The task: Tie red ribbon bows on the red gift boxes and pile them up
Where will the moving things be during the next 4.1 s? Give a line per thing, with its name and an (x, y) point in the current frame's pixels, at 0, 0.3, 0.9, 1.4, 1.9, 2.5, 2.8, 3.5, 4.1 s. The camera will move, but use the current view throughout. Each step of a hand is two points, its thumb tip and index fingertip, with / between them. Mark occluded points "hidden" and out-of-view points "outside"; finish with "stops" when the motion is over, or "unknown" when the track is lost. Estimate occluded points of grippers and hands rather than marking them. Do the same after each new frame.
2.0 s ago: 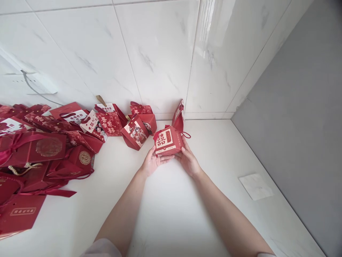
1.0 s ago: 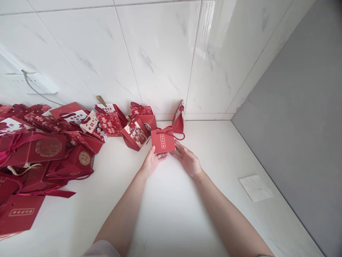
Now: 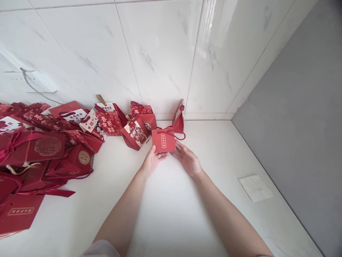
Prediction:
left hand: (155, 144)/(164, 144) (155, 144)/(165, 144) (153, 143)/(164, 143) (152, 144)/(163, 144) (161, 152)/(157, 138) (152, 145)/(163, 145) (151, 145)/(163, 146) (146, 144)/(164, 151) (146, 143)/(164, 152)
right hand: (184, 147)/(177, 142) (184, 147)/(177, 142) (185, 147)/(177, 143) (182, 148)/(176, 144) (187, 146)/(179, 142) (189, 146)/(180, 144) (190, 146)/(183, 145) (189, 146)/(185, 149) (188, 146)/(184, 149)

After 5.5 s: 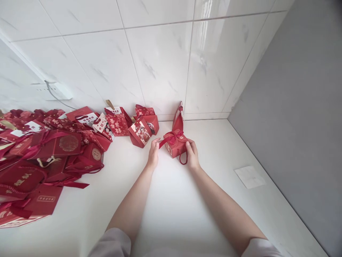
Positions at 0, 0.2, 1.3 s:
red gift box with white double-happiness panel: (175, 144) (176, 150) (171, 165)
left hand: (157, 142)/(159, 139) (150, 141)/(158, 140) (153, 145)/(152, 144)

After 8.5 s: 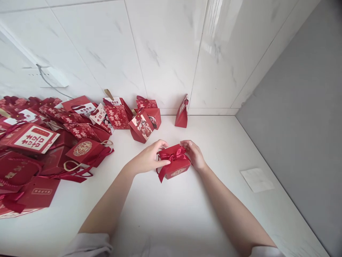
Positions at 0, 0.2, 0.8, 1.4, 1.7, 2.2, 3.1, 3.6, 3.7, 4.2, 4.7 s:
left hand: (170, 160)/(169, 150) (169, 164)/(163, 159) (168, 154)/(161, 162) (168, 151)/(168, 160) (166, 148)/(164, 162) (161, 153)/(158, 161) (158, 167)/(155, 171) (157, 168)/(153, 170) (156, 169)/(153, 170) (154, 168)/(155, 166) (158, 169)/(160, 165)
right hand: (189, 142)/(182, 144) (188, 142)/(181, 145) (185, 144)/(182, 147) (184, 144)/(181, 148) (183, 147)/(183, 153) (179, 156)/(180, 163) stops

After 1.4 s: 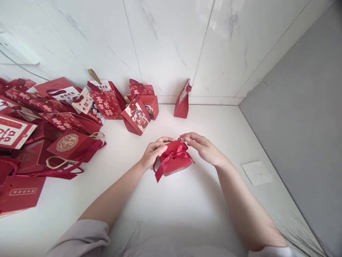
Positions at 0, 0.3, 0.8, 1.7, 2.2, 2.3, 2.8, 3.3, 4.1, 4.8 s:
left hand: (167, 146)/(167, 156) (164, 142)/(162, 158) (159, 149)/(155, 157) (156, 165)/(153, 169) (154, 166)/(150, 168) (154, 166)/(150, 168) (152, 166)/(152, 162) (155, 166)/(158, 162) (154, 168)/(157, 166) (160, 169)/(159, 187)
right hand: (186, 138)/(182, 143) (185, 142)/(184, 148) (181, 152)/(181, 160) (180, 152)/(181, 161) (181, 152)/(183, 161) (181, 152)/(184, 161) (181, 151)/(183, 160) (180, 152)/(182, 161) (182, 153)/(187, 162) (181, 153)/(180, 160)

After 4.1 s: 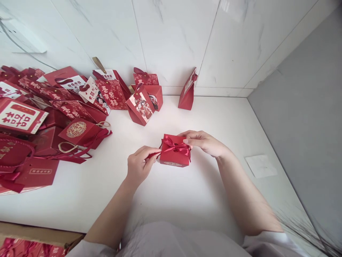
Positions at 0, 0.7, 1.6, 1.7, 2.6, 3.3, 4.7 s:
red gift box with round gold emblem and bow: (175, 151) (177, 152) (174, 146) (174, 146) (174, 148) (176, 158) (179, 158)
left hand: (156, 155)/(160, 154) (162, 156)/(161, 172) (158, 151)/(157, 156) (158, 150)/(157, 155) (159, 149)/(158, 162) (164, 163)/(155, 174) (163, 160)/(155, 167)
right hand: (184, 141)/(189, 150) (183, 141)/(182, 149) (184, 138)/(190, 147) (185, 138)/(191, 147) (185, 144)/(186, 150) (183, 152)/(191, 156) (186, 152)/(189, 158)

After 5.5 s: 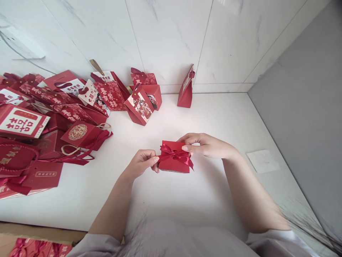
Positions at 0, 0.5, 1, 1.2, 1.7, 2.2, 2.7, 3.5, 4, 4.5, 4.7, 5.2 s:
red gift box with round gold emblem and bow: (175, 156) (175, 157) (176, 156) (178, 157) (179, 157) (181, 156) (180, 154) (182, 152) stops
left hand: (159, 158)/(152, 166) (161, 161)/(152, 167) (161, 159)/(153, 166) (162, 160)/(160, 169) (164, 166)/(161, 174) (161, 158)/(161, 168) (163, 159)/(161, 167) (164, 158)/(162, 167) (163, 157)/(159, 166) (163, 159)/(158, 166) (163, 160)/(160, 168) (163, 161)/(161, 169)
right hand: (184, 148)/(188, 157) (186, 151)/(190, 160) (185, 150)/(188, 156) (184, 145)/(183, 151) (186, 147)/(193, 152) (188, 141)/(186, 148) (189, 145)/(195, 149) (190, 148)/(199, 152) (193, 141)/(198, 150) (193, 142)/(192, 140) (196, 136)/(194, 134) (194, 144)/(191, 141)

